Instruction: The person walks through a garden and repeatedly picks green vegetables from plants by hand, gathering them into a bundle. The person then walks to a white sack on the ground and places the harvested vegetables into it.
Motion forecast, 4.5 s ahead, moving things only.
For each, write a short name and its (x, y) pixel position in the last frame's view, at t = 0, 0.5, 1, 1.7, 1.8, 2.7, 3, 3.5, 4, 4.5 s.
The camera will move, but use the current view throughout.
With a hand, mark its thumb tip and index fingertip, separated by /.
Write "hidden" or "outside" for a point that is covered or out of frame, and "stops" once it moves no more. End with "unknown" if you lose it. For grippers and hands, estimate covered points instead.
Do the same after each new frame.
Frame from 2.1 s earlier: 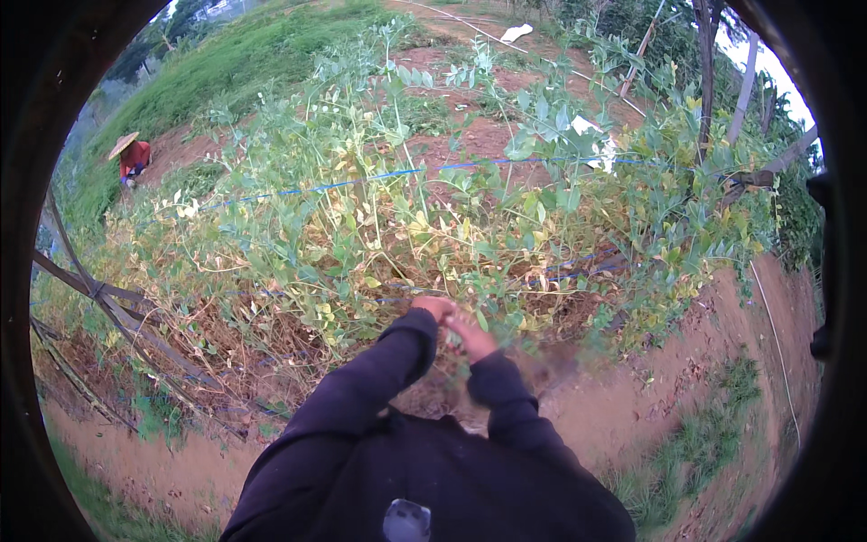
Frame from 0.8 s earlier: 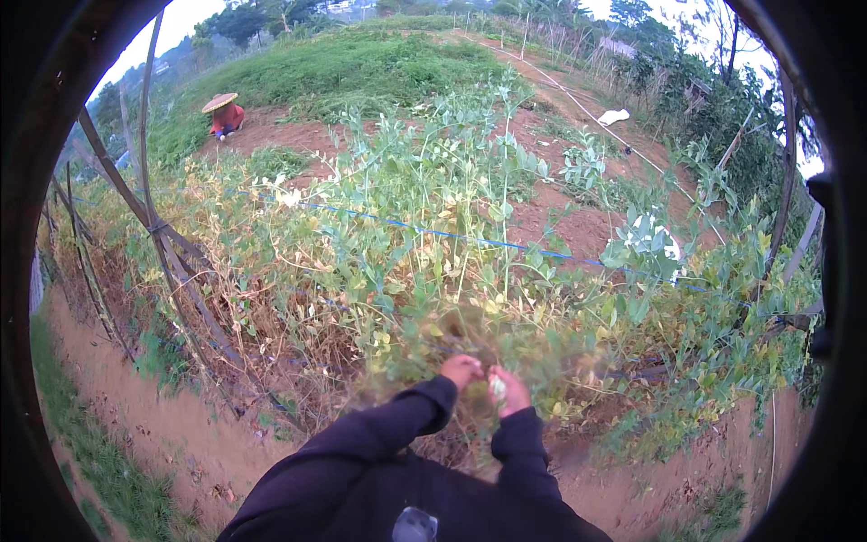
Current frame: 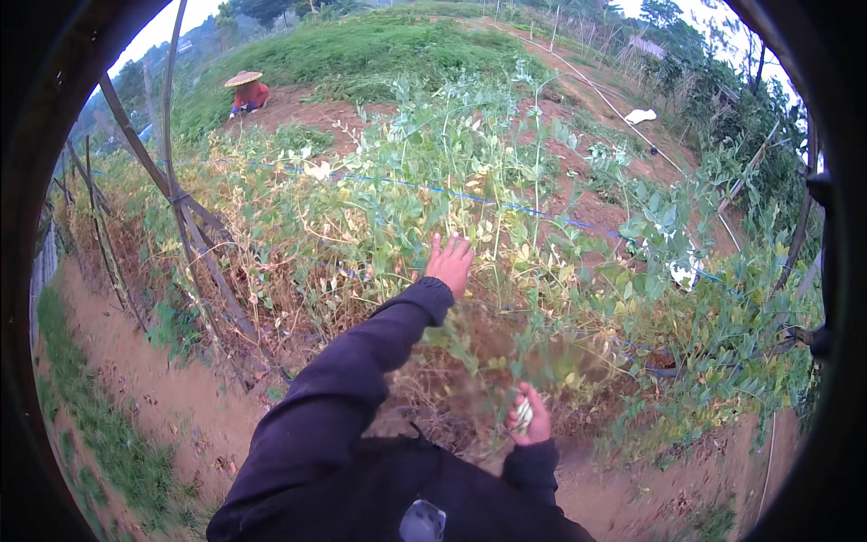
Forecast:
bunch of pale green pea pods: (523, 415) (508, 418) (483, 389) (505, 263) (523, 263) hidden hidden hidden (499, 280) (458, 347)
left hand: (468, 274)/(469, 254) (392, 306)/(388, 286) (397, 330)/(403, 326) (380, 356)/(388, 349) (381, 357)/(386, 352) (371, 387)/(384, 376) (368, 392)/(382, 381) (366, 395)/(378, 380) (378, 361)/(387, 355) (459, 300)/(460, 301)
right hand: (532, 390)/(521, 388) (521, 393)/(511, 400) (502, 357)/(490, 366) (510, 239)/(509, 243) (529, 240)/(528, 246) (487, 214)/(479, 216) (480, 213)/(475, 219) (482, 218)/(478, 220) (506, 264)/(501, 258) (462, 325)/(457, 330)

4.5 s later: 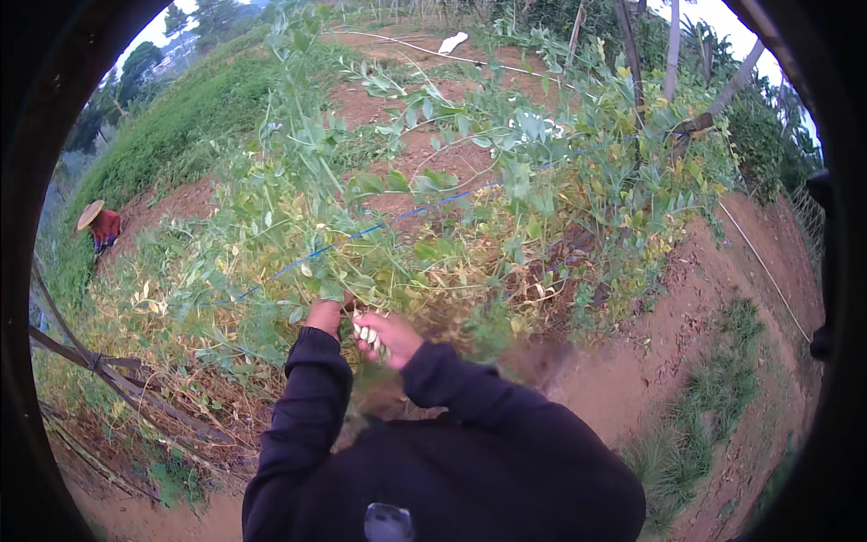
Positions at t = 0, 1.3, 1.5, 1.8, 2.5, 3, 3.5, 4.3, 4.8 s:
bunch of pale green pea pods: (370, 339) (458, 428) (496, 431) (524, 393) hidden hidden hidden hidden hidden
left hand: (349, 299)/(351, 299) (305, 350)/(306, 334) (306, 374)/(310, 362) (311, 398)/(317, 390) (418, 359)/(425, 356) (491, 314)/(497, 304) (540, 286)/(555, 275) (533, 299)/(544, 268) (523, 296)/(537, 268)
right hand: (360, 318)/(359, 326) (468, 401)/(460, 402) (511, 403)/(505, 406) (540, 369)/(534, 374) (548, 256)/(543, 263) (547, 252)/(556, 256) (540, 288)/(541, 290) (558, 234)/(558, 245) (560, 237)/(572, 241)

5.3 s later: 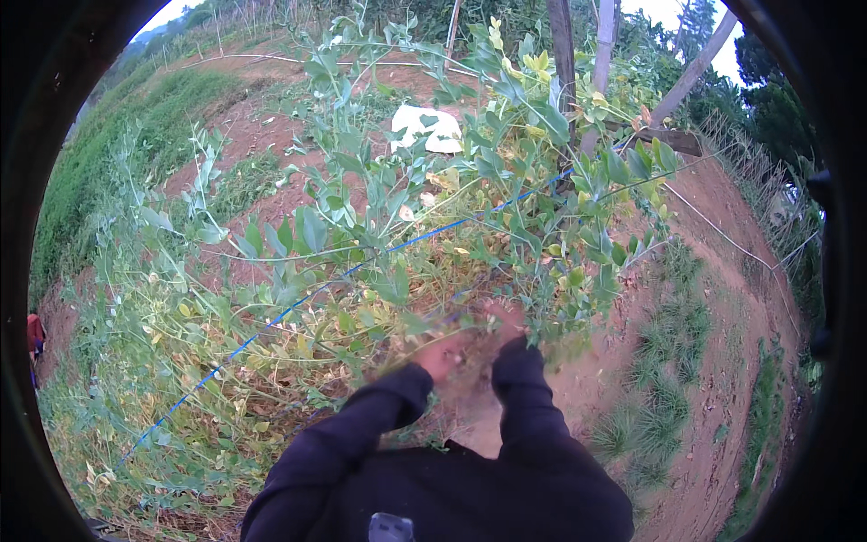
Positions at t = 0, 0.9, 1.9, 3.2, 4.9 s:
bunch of pale green pea pods: hidden (490, 453) (493, 413) (478, 444) outside
left hand: (458, 360)/(461, 331) (487, 240)/(483, 237) (467, 340)/(470, 333) (472, 330)/(472, 324) outside
right hand: (484, 307)/(491, 302) (477, 435)/(471, 435) (493, 382)/(488, 378) (477, 418)/(466, 424) outside

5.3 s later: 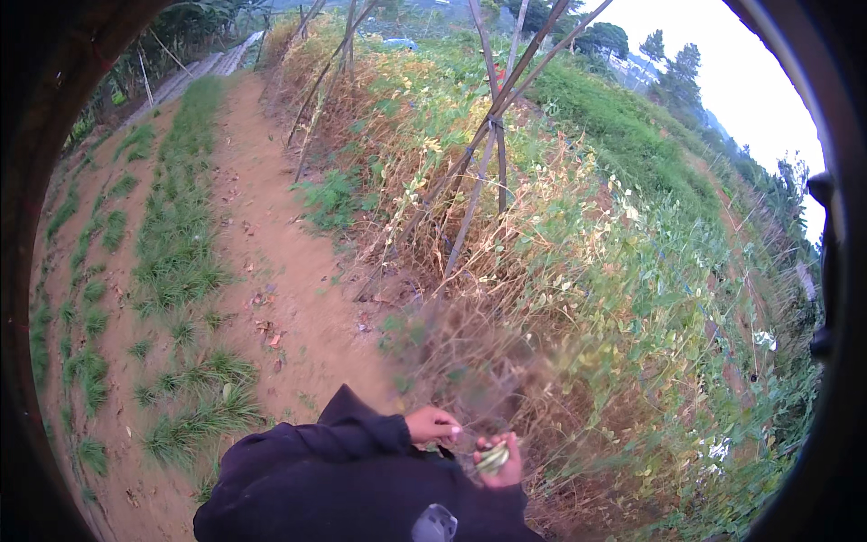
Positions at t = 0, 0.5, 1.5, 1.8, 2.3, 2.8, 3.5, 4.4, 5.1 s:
bunch of pale green pea pods: (492, 459) (469, 497) (297, 339) (330, 285) (436, 179) hidden hidden (373, 162) (382, 178)
left hand: (457, 430)/(460, 432) (400, 463)/(406, 463) (255, 321)/(262, 323) (279, 284)/(286, 290) (333, 195)/(338, 199) (407, 183)/(412, 187) (427, 199)/(427, 204) (428, 191)/(431, 195) (392, 181)/(394, 181)
right hand: (514, 435)/(504, 437) (494, 477)/(482, 482) (283, 338)/(290, 342) (336, 267)/(333, 270) (444, 169)/(446, 173) (419, 184)/(423, 190) (399, 154)/(399, 159) (393, 161)/(388, 163) (388, 170)/(389, 176)

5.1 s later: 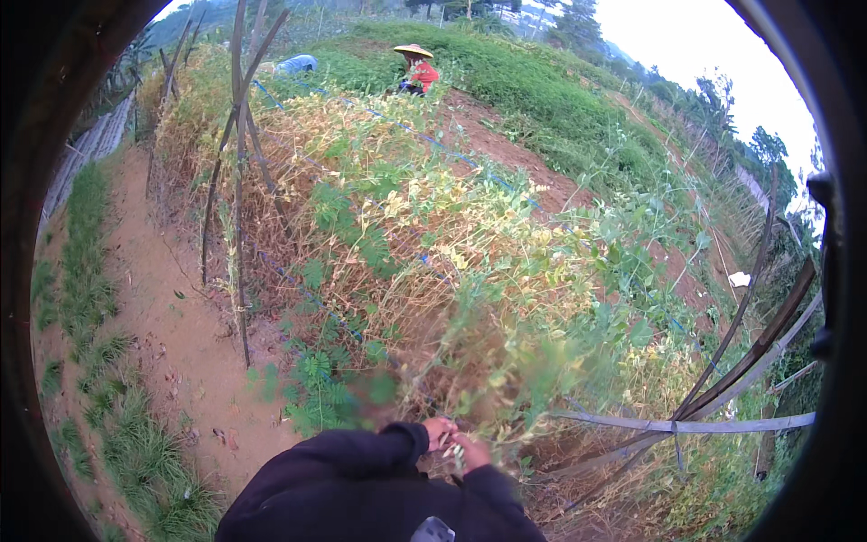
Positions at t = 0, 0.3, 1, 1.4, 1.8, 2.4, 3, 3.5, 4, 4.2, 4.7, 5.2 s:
bunch of pale green pea pods: (454, 454) (451, 448) (447, 459) (440, 463) (489, 482) (457, 507) (420, 481) (277, 395) (258, 318) (243, 298) (237, 276) (237, 312)
left hand: (452, 426)/(457, 427) (452, 422)/(457, 423) (460, 421)/(461, 428) (448, 404)/(451, 408) (381, 411)/(384, 413) (291, 533)/(288, 533) (274, 510)/(273, 509) (201, 494)/(204, 496) (208, 464)/(211, 467) (190, 438)/(192, 441) (183, 339)/(184, 339) (224, 213)/(227, 210)
right hand: (456, 436)/(455, 436) (446, 431)/(450, 429) (448, 440)/(443, 443) (443, 444)/(439, 445) (508, 455)/(497, 462) (467, 483)/(459, 491) (431, 457)/(423, 464) (286, 369)/(283, 375) (266, 292)/(261, 300) (251, 275)/(248, 282) (248, 253)/(243, 259) (255, 298)/(247, 299)

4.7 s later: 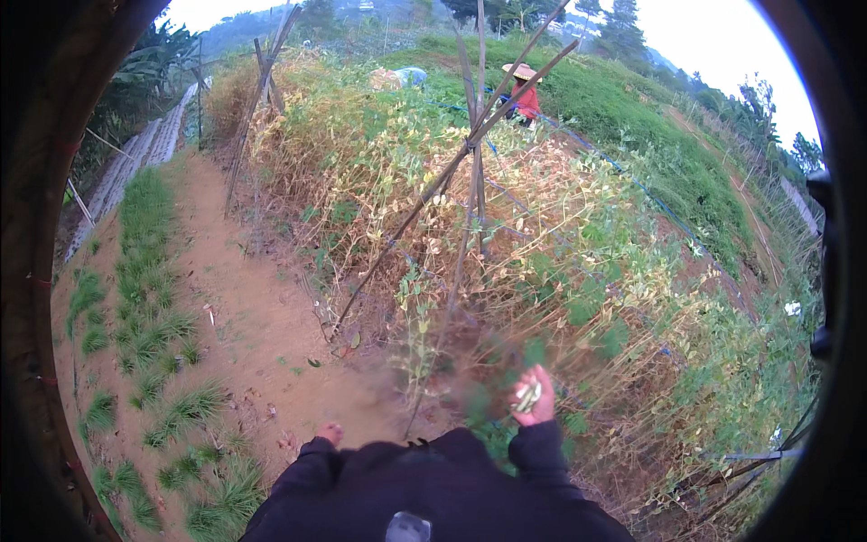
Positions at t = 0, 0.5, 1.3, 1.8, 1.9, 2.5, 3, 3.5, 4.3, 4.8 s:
bunch of pale green pea pods: (527, 397) (529, 437) (455, 355) (420, 257) (422, 264) (429, 311) (435, 354) (438, 426) (436, 396) (415, 345)
left hand: (338, 426)/(338, 424) (405, 276)/(404, 271) (417, 261)/(422, 261) (401, 272)/(405, 266) (404, 278)/(409, 274) (412, 293)/(418, 287) (408, 245)/(415, 233) (424, 212)/(422, 201) (387, 248)/(394, 250) (371, 273)/(371, 270)
right hand: (540, 369)/(535, 377) (552, 419)/(544, 422) (463, 334)/(461, 340) (412, 257)/(417, 252) (406, 268)/(414, 259) (410, 292)/(419, 295) (440, 335)/(436, 338) (448, 410)/(437, 411) (447, 378)/(436, 378) (427, 325)/(415, 330)

